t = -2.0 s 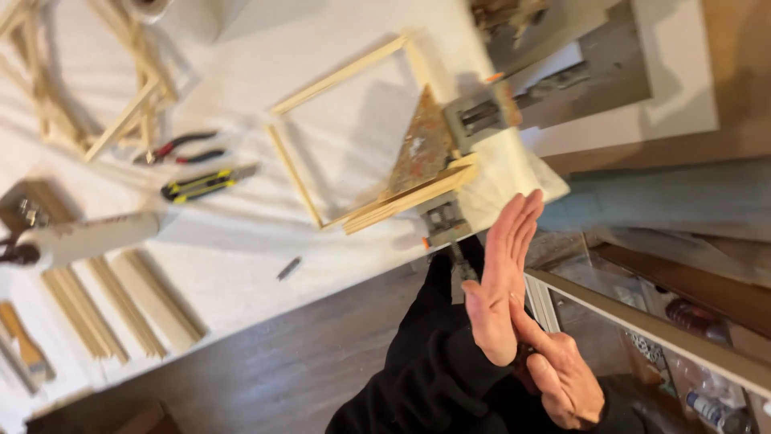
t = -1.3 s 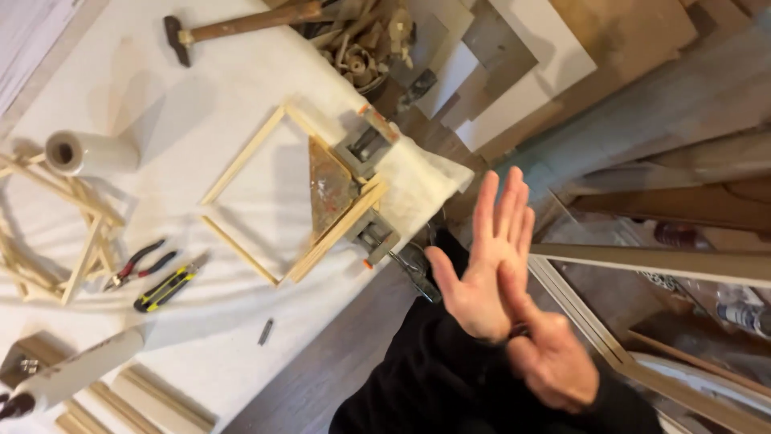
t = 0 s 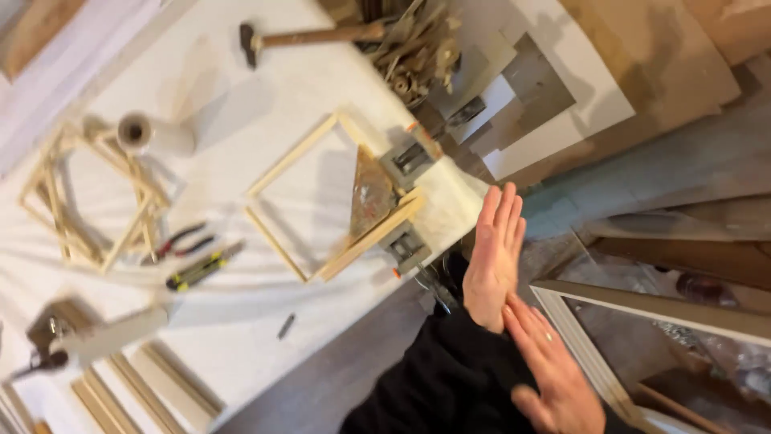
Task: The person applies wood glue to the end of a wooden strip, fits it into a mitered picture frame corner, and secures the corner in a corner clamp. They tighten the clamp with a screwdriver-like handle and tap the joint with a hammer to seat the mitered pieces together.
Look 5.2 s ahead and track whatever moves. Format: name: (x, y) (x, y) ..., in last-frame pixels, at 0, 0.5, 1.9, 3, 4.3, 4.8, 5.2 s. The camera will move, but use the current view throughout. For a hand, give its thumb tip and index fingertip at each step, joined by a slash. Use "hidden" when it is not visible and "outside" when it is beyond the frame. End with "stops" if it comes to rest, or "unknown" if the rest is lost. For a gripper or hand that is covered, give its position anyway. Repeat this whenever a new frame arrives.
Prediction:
light wooden picture frame: (326, 197) (326, 197) (378, 84) (380, 116) (377, 118) (378, 127) (370, 134)
mitered wooden strip: (373, 237) (373, 237) (417, 141) (423, 141) (414, 154) (417, 162) (411, 172)
black clamp screw handle: (466, 112) hidden hidden (536, 94) (540, 103) (530, 96) (511, 106)
left hand: (504, 230)/(511, 189) (474, 209)/(465, 178) (464, 197)/(463, 171) (465, 198)/(463, 173) (467, 204)/(461, 177) (469, 206)/(463, 181) (461, 209)/(456, 185)
right hand: (505, 377)/(511, 309) (470, 100)/(459, 85) (405, 77)/(393, 71) (548, 98)/(552, 103) (538, 90)/(541, 104) (534, 105)/(527, 102) (516, 127)/(509, 104)

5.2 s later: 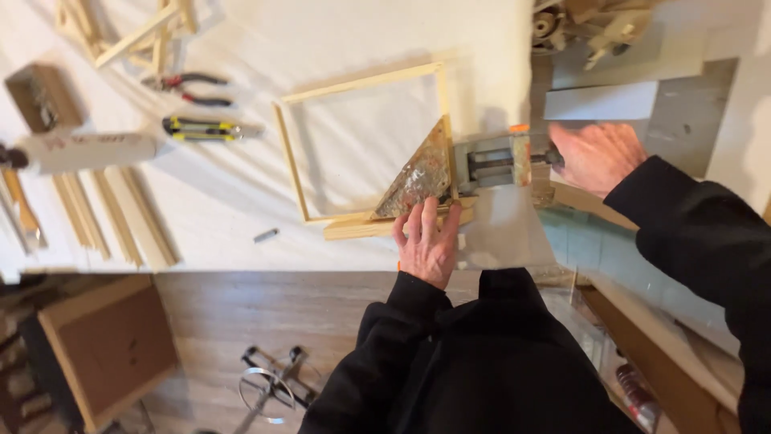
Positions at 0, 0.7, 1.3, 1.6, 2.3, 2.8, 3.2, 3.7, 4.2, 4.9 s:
light wooden picture frame: (367, 147) (360, 137) (362, 145) (366, 142) (369, 140) (371, 142) (377, 137) stops
mitered wooden strip: (388, 227) (369, 218) (396, 218) (394, 220) (387, 223) (388, 223) (387, 219) stops
black clamp screw handle: (564, 157) (563, 137) stops
black clamp screw handle: hidden (443, 296) (445, 305) (447, 312) stops
left hand: (446, 228)/(454, 205) (416, 229)/(429, 211) (343, 208)/(355, 198) (350, 211)/(370, 199) (353, 208)/(370, 199) (355, 209)/(370, 201) stops
right hand: (557, 172)/(566, 142) (430, 300)/(440, 303) (396, 238)/(445, 210) (403, 238)/(447, 208) (405, 236)/(437, 212) (404, 240)/(439, 213) (454, 193)/(472, 196) (463, 229)/(465, 196) (465, 226)/(467, 201) (471, 223)/(471, 200)

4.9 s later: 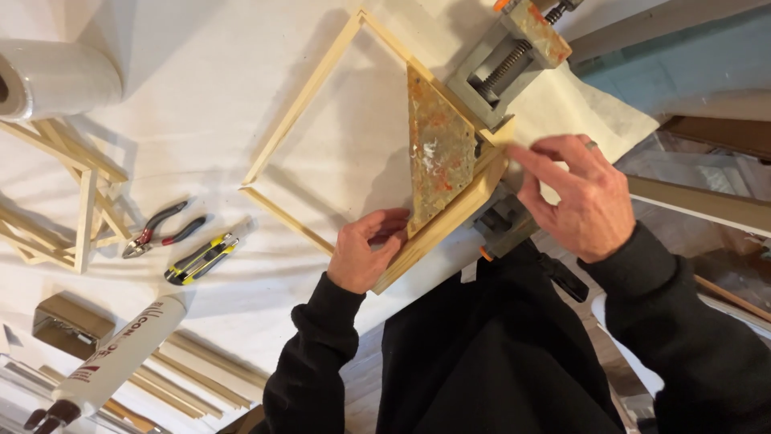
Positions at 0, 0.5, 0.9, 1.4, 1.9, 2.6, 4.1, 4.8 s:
light wooden picture frame: (366, 153) (367, 155) (360, 152) (367, 163) (363, 168) (354, 173) (391, 143) (391, 143)
black clamp screw handle: outside outside outside outside outside outside outside (660, 8)
left hand: (402, 236)/(405, 216) (401, 235)/(405, 216) (399, 237)/(403, 216) (397, 246)/(399, 222) (395, 243)/(399, 220) (395, 248)/(399, 225) (589, 268)/(598, 287) (584, 252)/(574, 268)
right hand: (530, 172)/(512, 149) (499, 160)/(516, 120) (514, 173)/(531, 138) (539, 195)/(567, 157) (611, 261)/(593, 267) (565, 266)/(539, 268) (642, 24)/outside (640, 51)/outside

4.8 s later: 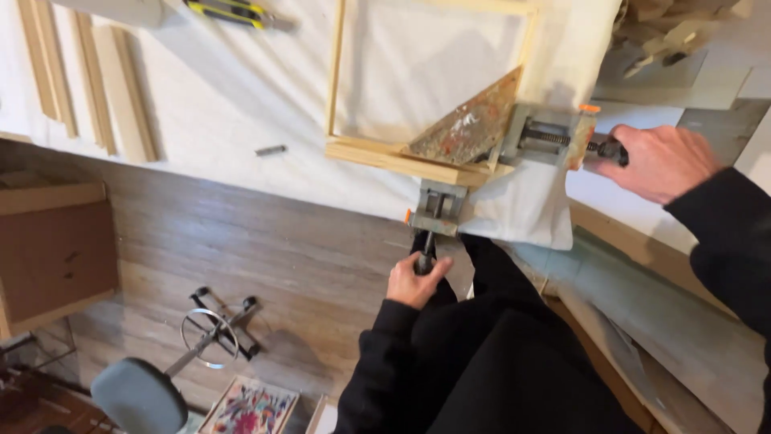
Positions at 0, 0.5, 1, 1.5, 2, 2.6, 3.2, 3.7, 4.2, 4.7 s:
black clamp screw handle: (424, 264) (397, 260) stops
small gray strip of V-nails: (271, 151) (272, 142) (245, 263) (176, 350) (182, 361) (186, 346) (256, 149) stops
tiny metal V-nail: hidden hidden hidden hidden hidden (244, 332) (302, 314) (251, 322) (241, 338) (237, 355)
left hand: (447, 262)/(429, 270) (272, 153)/(270, 130) (247, 275)/(246, 259) (167, 365)/(174, 357) (168, 376)/(175, 368) (166, 351)/(179, 350) (260, 157)/(252, 148) (202, 350)/(167, 349) (188, 361)/(160, 361) (203, 373)/(161, 373)
right hand: (590, 170)/(627, 149) (556, 296)/(554, 294) (287, 317)/(280, 285) (198, 362)/(172, 346) (199, 374)/(178, 362) (248, 336)/(246, 332) (307, 316)/(309, 319) (305, 308)/(296, 314) (293, 329)/(302, 348) (281, 346)/(285, 343)

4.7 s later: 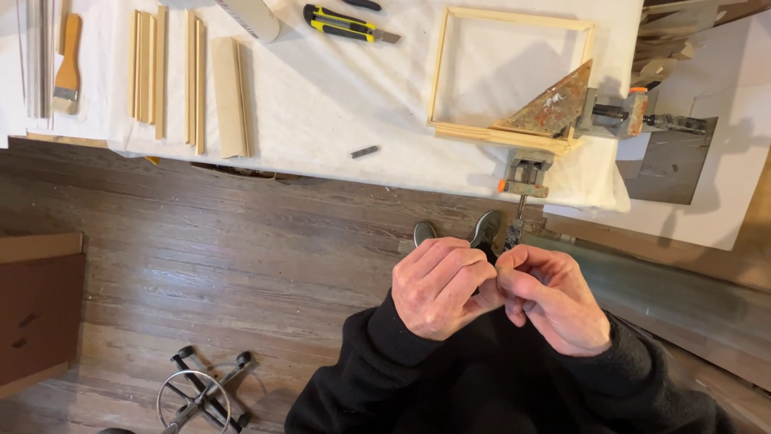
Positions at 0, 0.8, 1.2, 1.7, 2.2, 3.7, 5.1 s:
tiny metal V-nail: (498, 275) (515, 291) (607, 259) hidden hidden hidden hidden
wooden-handled hammer: hidden hidden hidden hidden hidden (642, 192) (705, 198)
left hand: (497, 277)/(485, 266) (488, 292)/(489, 274) (608, 263)/(606, 253) (605, 163)/(614, 148) (594, 148)/(599, 139) (585, 148)/(586, 144) (555, 166)/(562, 119)
right hand: (510, 277)/(505, 279) (531, 295)/(526, 290) (609, 271)/(616, 257) (683, 80)/(684, 53) unknown

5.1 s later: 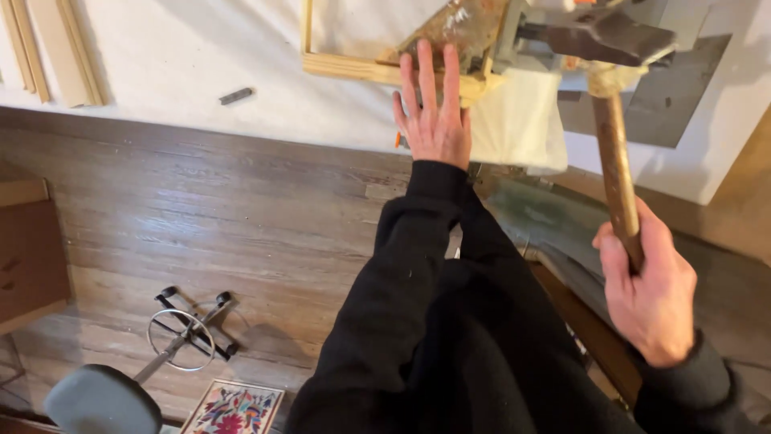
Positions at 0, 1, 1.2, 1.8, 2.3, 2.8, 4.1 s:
wooden-handled hammer: (614, 157) (538, 144) (546, 140) (597, 142) (537, 139) (605, 146) (673, 105)
left hand: (463, 107)/(448, 44) (451, 101)/(447, 38) (448, 102)/(446, 38) (435, 103)/(445, 41) (447, 97)/(445, 36) (473, 111)/(479, 71) (480, 113)/(482, 73)
right hand: (606, 232)/(625, 193) (559, 211)/(577, 182) (562, 210)/(580, 182) (582, 209)/(605, 180) (562, 198)/(578, 170) (603, 220)/(618, 191) (679, 181)/(689, 162)

